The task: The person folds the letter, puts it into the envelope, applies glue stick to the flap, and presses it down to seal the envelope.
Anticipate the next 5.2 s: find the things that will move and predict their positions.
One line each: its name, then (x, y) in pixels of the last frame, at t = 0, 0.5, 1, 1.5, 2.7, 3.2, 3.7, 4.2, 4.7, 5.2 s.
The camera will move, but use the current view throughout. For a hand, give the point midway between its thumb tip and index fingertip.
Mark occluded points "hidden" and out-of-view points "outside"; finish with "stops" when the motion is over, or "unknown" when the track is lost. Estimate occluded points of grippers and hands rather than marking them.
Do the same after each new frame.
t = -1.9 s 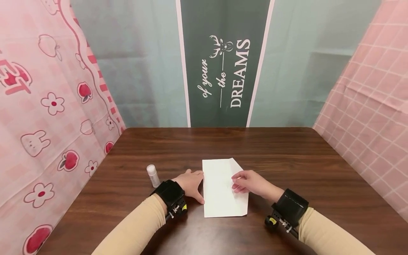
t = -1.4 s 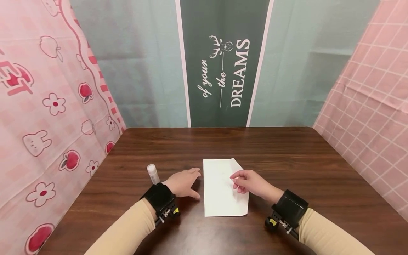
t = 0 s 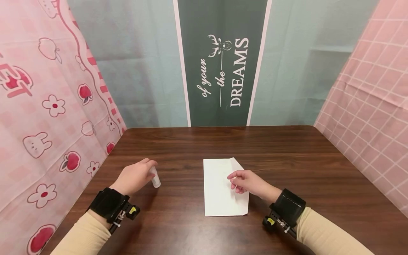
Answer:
white glue stick: (154, 176) (163, 177) (183, 179) (199, 181) (211, 183) stops
translucent glue stick cap: hidden hidden hidden (192, 174) (202, 178) (201, 178) (197, 180) (169, 177) (162, 182) hidden
left hand: (157, 173) (167, 174) (187, 176) (202, 178) (211, 184) (210, 185) (206, 184) (176, 179) (167, 181) (173, 177)
right hand: (234, 183) (231, 182) (224, 181) (219, 181) (215, 189) stops

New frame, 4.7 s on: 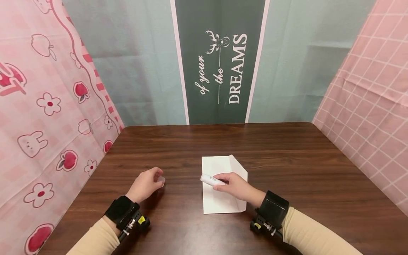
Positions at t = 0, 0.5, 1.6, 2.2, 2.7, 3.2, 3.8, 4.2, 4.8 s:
white glue stick: (213, 181) (212, 180) (211, 163) (210, 163) (210, 163) (209, 163) (211, 162) stops
left hand: (165, 180) (171, 175) (212, 162) stops
right hand: (217, 186) (215, 185) (223, 172) stops

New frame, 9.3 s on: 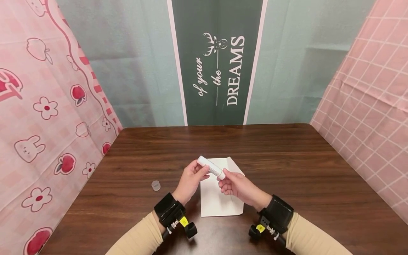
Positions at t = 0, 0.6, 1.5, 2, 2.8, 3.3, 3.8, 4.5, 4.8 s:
white glue stick: (212, 168) (211, 167) (210, 166) (212, 168) (212, 167) (211, 168) (217, 171) (223, 176) (226, 175)
left hand: (213, 166) (213, 165) (213, 165) (214, 166) (214, 167) (214, 167) (218, 174) (223, 184) (220, 188)

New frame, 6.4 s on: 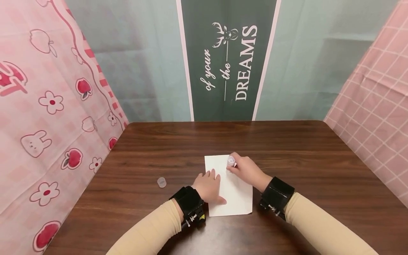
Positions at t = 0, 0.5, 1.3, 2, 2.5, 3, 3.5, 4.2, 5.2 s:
white glue stick: (230, 165) (232, 173) (233, 177) (230, 174) (230, 163) (234, 177) (230, 164) (239, 166) (227, 173)
right hand: (233, 167) (234, 178) (234, 180) (232, 177) (233, 166) (235, 181) (233, 167) (246, 168) (237, 178)

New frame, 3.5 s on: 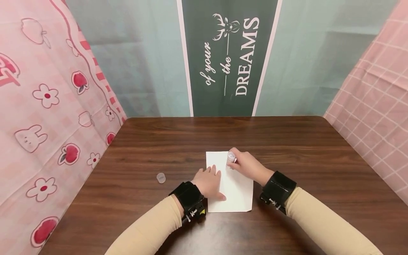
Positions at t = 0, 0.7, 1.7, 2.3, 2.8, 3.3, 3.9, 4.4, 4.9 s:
white glue stick: (231, 160) (239, 162) (228, 169) (208, 169) (194, 168) (175, 167) (162, 168) (158, 169) (152, 170)
left hand: (227, 187) (227, 187) (233, 168) (213, 168) (198, 166) (179, 165) (164, 166) (159, 166) (154, 168)
right hand: (233, 163) (246, 164) (238, 174) (242, 178) (244, 178) (247, 178) stops

